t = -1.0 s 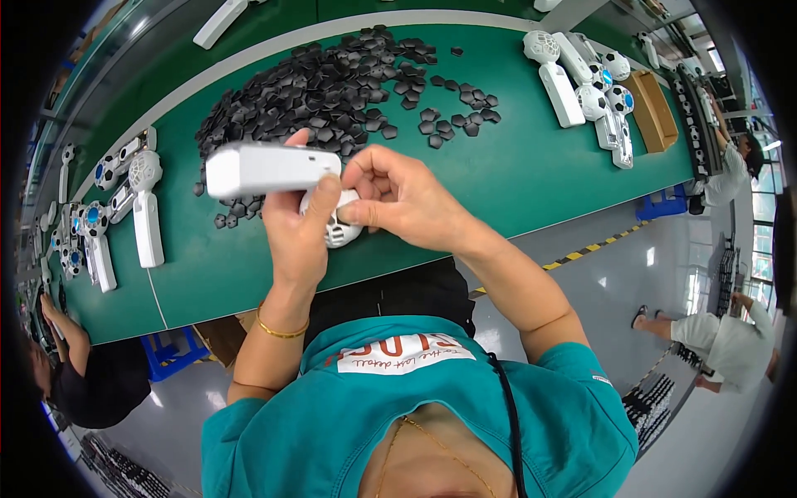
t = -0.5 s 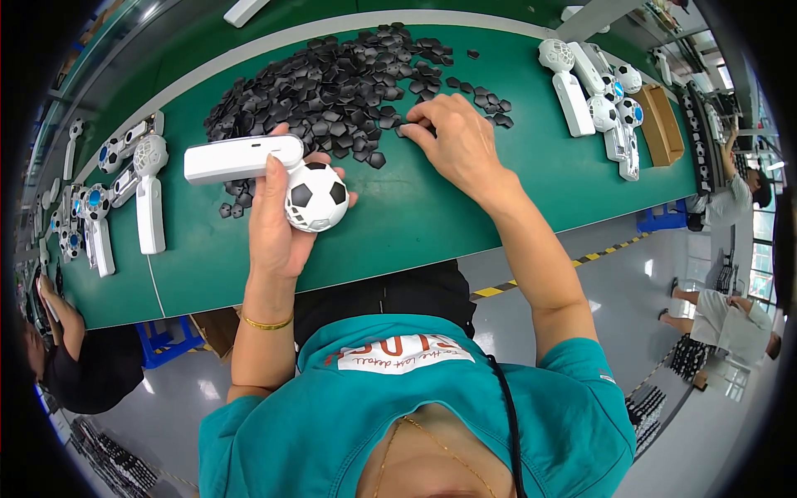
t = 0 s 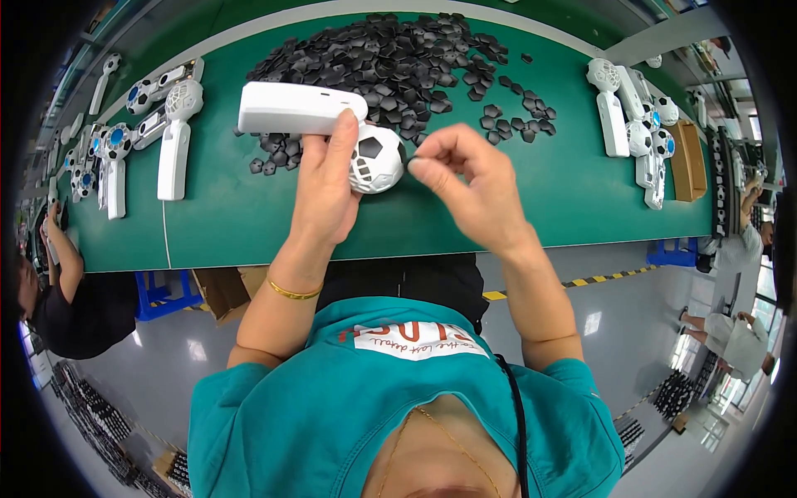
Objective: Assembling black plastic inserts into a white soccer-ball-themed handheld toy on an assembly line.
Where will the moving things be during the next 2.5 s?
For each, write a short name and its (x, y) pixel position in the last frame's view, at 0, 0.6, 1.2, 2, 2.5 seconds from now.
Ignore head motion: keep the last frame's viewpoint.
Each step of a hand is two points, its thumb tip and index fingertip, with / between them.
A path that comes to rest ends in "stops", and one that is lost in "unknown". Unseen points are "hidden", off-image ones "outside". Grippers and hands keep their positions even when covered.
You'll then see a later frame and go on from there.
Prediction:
white soccer-ball handheld toy: (329, 124) (333, 133) (349, 142) (344, 123) (356, 121)
black pentagon insert: (410, 162) (392, 186) (410, 198) (395, 155) (397, 122)
black pentagon insert: (528, 136) (528, 136) (528, 136) (522, 139) (416, 157)
left hand: (342, 114)/(345, 97) (353, 126)/(355, 112) (370, 139)/(374, 121) (352, 105)/(375, 98) (341, 96)/(382, 89)
right hand: (417, 164)/(425, 159) (395, 187)/(408, 179) (412, 197)/(430, 162) (524, 143)/(529, 143) (408, 164)/(422, 159)

